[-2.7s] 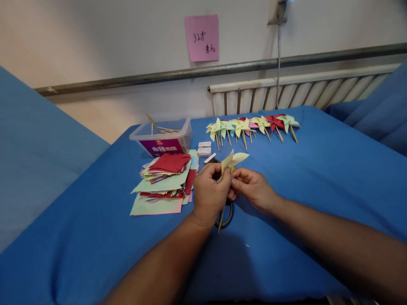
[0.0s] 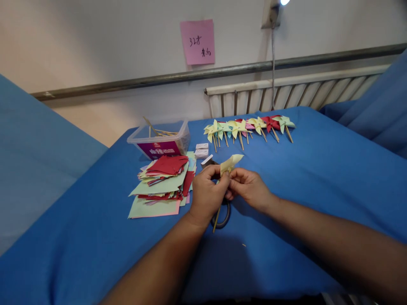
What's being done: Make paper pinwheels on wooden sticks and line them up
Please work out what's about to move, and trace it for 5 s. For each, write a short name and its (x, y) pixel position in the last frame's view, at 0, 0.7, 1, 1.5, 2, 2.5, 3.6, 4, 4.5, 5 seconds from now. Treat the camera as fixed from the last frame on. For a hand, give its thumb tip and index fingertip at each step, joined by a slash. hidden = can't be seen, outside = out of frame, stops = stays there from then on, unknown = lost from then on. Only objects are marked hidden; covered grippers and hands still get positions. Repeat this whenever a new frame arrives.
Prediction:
pale yellow paper pinwheel on a wooden stick: (228, 168) (220, 167) (217, 166) (213, 165) (214, 165) (215, 164) (218, 167) (218, 168) (223, 173) (226, 175)
left hand: (226, 173)/(228, 174) (227, 173)/(224, 169) (223, 171)/(220, 169) (218, 169)/(216, 167) (219, 169)/(216, 168) (220, 168)/(217, 167) (217, 166)/(214, 167) (218, 166)/(214, 167) (221, 169)/(221, 168) (227, 173)/(227, 172)
right hand: (224, 179)/(229, 184) (220, 183)/(222, 180) (219, 188)/(220, 186) (218, 189)/(222, 194) (218, 188)/(223, 194) (217, 189)/(224, 189) (218, 187)/(221, 191) (217, 191)/(220, 194) (231, 173)/(229, 168) (235, 167)/(234, 172)

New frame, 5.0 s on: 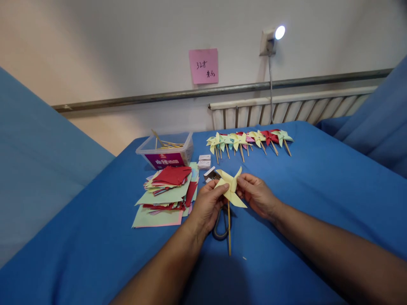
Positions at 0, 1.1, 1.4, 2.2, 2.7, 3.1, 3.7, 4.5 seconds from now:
pale yellow paper pinwheel on a wooden stick: (230, 186) (231, 188) (232, 189) (239, 198) (238, 196) (225, 183) stops
left hand: (230, 184)/(230, 183) (232, 186)/(230, 184) (233, 187)/(231, 186) (239, 196)/(235, 194) (238, 194)/(235, 192) (225, 182)/(221, 183) (226, 182)/(220, 186) (226, 182)/(219, 186)
right hand: (237, 179)/(237, 184) (241, 175)/(238, 183) (244, 172)/(239, 174) (239, 179)/(237, 187) (237, 180)/(237, 186) (224, 201)/(229, 191) (226, 197)/(232, 191) (230, 193)/(236, 184)

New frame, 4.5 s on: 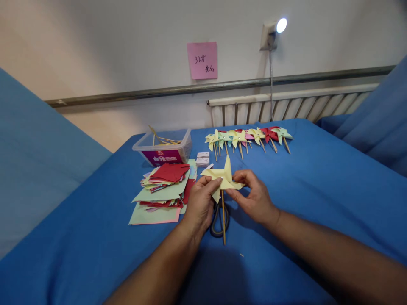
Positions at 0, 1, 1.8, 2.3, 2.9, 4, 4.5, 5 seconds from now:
left hand: (223, 179)/(217, 184) (225, 181)/(220, 183) (226, 182)/(221, 184) (225, 181)/(221, 183) (226, 182)/(221, 184) (225, 181)/(221, 183) (224, 180)/(218, 185) (232, 183)/(227, 188)
right hand: (228, 191)/(234, 181) (227, 188)/(228, 189) (230, 189)/(232, 182) (229, 189)/(232, 180) (228, 190)/(231, 177) (231, 190)/(230, 175) (232, 182)/(234, 173) (232, 184)/(229, 179)

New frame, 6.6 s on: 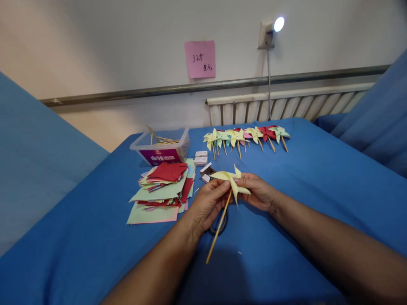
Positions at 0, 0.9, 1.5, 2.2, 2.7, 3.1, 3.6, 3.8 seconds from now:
pale yellow paper pinwheel on a wooden stick: (231, 180) (231, 182) (232, 182) (232, 186) (232, 188) (232, 189) (231, 187) (231, 186)
left hand: (230, 182)/(230, 185) (230, 183)/(232, 186) (228, 182)/(231, 185) (233, 185)/(236, 186) (235, 186)/(237, 187) (237, 187)/(237, 184) stops

